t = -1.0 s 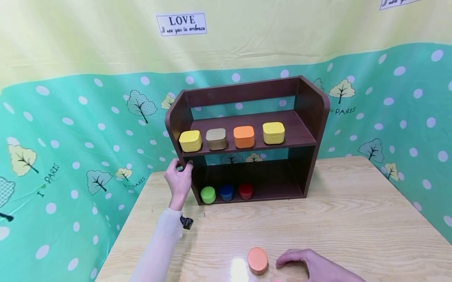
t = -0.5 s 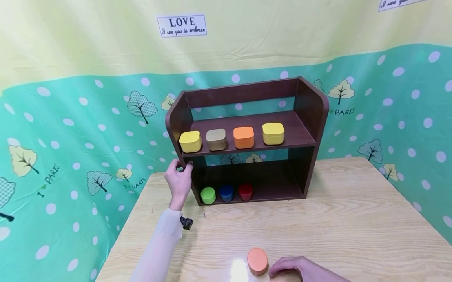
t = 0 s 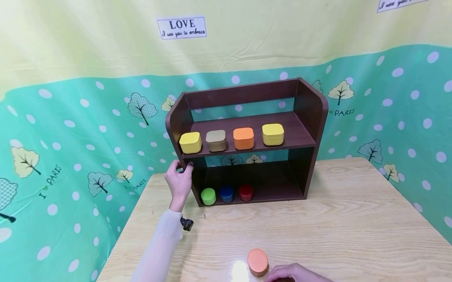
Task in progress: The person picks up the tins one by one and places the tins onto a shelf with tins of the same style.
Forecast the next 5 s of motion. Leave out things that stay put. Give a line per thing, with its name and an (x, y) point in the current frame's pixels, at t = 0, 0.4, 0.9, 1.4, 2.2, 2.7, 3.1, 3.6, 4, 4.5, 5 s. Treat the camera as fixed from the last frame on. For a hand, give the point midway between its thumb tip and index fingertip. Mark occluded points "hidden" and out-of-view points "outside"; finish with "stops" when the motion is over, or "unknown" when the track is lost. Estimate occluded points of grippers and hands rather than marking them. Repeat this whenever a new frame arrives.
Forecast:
round pink-red tin: hidden hidden (278, 280) (282, 274) (281, 250) (280, 237) (277, 224) (270, 208) (267, 198) (266, 190) (265, 187)
right hand: outside outside outside (273, 281) (277, 256) (275, 240) (271, 227) (265, 211) (262, 200) (262, 192) (260, 189)

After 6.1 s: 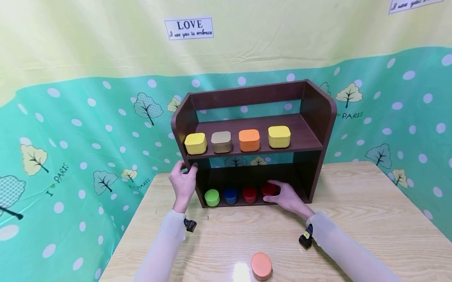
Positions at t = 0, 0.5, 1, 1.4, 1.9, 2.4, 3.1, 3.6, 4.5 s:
right hand: (264, 190) (272, 193) (279, 204) (278, 221) (275, 241) (272, 256) (265, 265) (258, 268) (257, 270)

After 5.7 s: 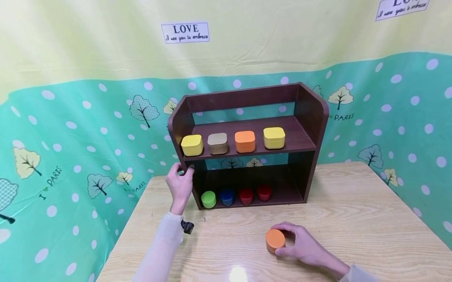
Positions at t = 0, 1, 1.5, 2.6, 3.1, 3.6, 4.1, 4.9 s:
round orange tin: (275, 241) (286, 216) (287, 209) (286, 200) (285, 198) stops
right hand: (270, 243) (283, 216) (284, 210) (284, 201) (283, 199) (283, 197) (283, 197) (288, 199)

